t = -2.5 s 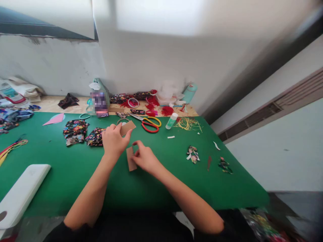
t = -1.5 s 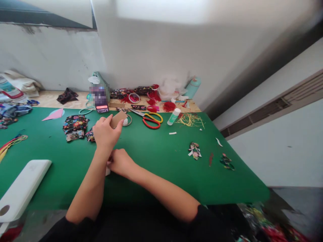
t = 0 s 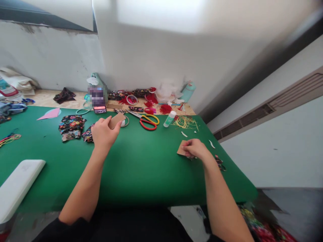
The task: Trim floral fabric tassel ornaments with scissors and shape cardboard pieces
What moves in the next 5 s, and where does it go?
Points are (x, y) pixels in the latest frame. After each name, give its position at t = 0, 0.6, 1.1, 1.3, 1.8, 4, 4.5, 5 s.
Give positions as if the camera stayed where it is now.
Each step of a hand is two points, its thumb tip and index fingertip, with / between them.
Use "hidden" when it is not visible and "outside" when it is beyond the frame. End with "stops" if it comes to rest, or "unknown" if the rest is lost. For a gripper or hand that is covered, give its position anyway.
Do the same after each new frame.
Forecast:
brown cardboard strip: (117, 120) (118, 121) (120, 122) (120, 122) (121, 123) (125, 126) stops
brown cardboard rectangle: (183, 149) (167, 139) (163, 135) (159, 132) (188, 154) (195, 144) (204, 153) (206, 155)
pile of floral and white fabric scraps: (192, 153) (192, 153) (192, 153) (192, 153) (192, 153) (192, 153) (211, 161) (215, 162)
left hand: (120, 122)/(111, 117) (121, 123)/(112, 118) (122, 124)/(114, 119) (123, 124)/(115, 120) (124, 124)/(116, 120) (127, 127)/(120, 123) (128, 128)/(121, 124) (129, 129)/(122, 125)
right hand: (181, 148)/(181, 147) (167, 140)/(167, 140) (163, 134)/(164, 134) (159, 131)/(159, 131) (187, 151)/(188, 152) (199, 142)/(199, 141) (203, 152)/(203, 148) unknown

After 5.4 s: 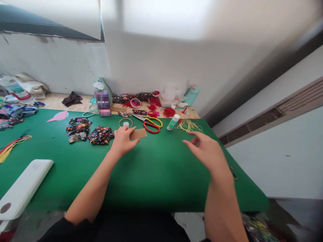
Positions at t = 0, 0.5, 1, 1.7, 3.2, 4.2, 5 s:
brown cardboard strip: (138, 134) (145, 133) (148, 131) (138, 131) (139, 133) (142, 138) (142, 136)
left hand: (138, 138)/(135, 128) (141, 141)/(141, 129) (144, 136)/(146, 140) (140, 127)/(140, 124) (143, 130)/(141, 129) (147, 134)/(145, 133) (145, 133)/(143, 131)
right hand: (185, 141)/(187, 135) (152, 131)/(153, 126) (154, 127)/(155, 126) (144, 136)/(144, 130) (148, 133)/(147, 136) (165, 126)/(165, 127) (152, 135)/(150, 134)

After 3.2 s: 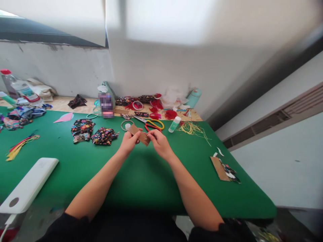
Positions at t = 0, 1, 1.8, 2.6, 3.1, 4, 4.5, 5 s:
right hand: (149, 134)/(148, 137) (166, 127)/(166, 129) (152, 136)/(151, 136) (155, 134)/(149, 134) (153, 135)/(149, 134) (151, 136)/(148, 138) (151, 134)/(148, 135) (149, 137)/(146, 138)

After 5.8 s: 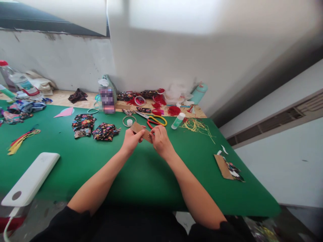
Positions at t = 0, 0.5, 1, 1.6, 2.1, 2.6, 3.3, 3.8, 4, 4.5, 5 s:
right hand: (152, 132)/(149, 135) (151, 134)/(150, 135) (150, 134)/(148, 137) (157, 130)/(156, 132) (155, 129)/(153, 129) (159, 127)/(157, 128) (153, 134)/(152, 133) (151, 138)/(149, 139) (150, 138)/(150, 139) (149, 135)/(148, 137) (157, 130)/(154, 130)

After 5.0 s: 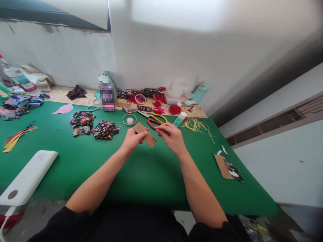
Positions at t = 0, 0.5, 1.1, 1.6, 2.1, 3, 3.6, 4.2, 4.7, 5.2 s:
right hand: (158, 129)/(155, 129) (152, 136)/(151, 138) (150, 135)/(147, 138) (152, 133)/(149, 136) (157, 128)/(154, 127) (162, 128)/(158, 129) (154, 134)/(154, 134) (152, 134)/(150, 135) (155, 130)/(153, 133) (156, 130)/(153, 128)

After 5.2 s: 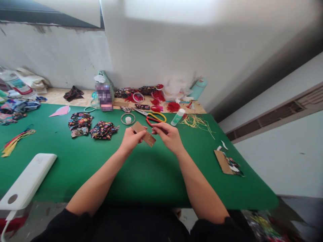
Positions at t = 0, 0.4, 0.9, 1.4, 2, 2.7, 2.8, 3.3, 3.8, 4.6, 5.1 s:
right hand: (154, 128)/(151, 126) (157, 129)/(154, 129) (157, 125)/(155, 126) (158, 128)/(157, 128) (159, 129)/(155, 127) (156, 127)/(154, 127) (156, 127)/(153, 127) (156, 126)/(153, 127) (155, 127)/(153, 128) (156, 128)/(153, 130) (155, 128)/(151, 127)

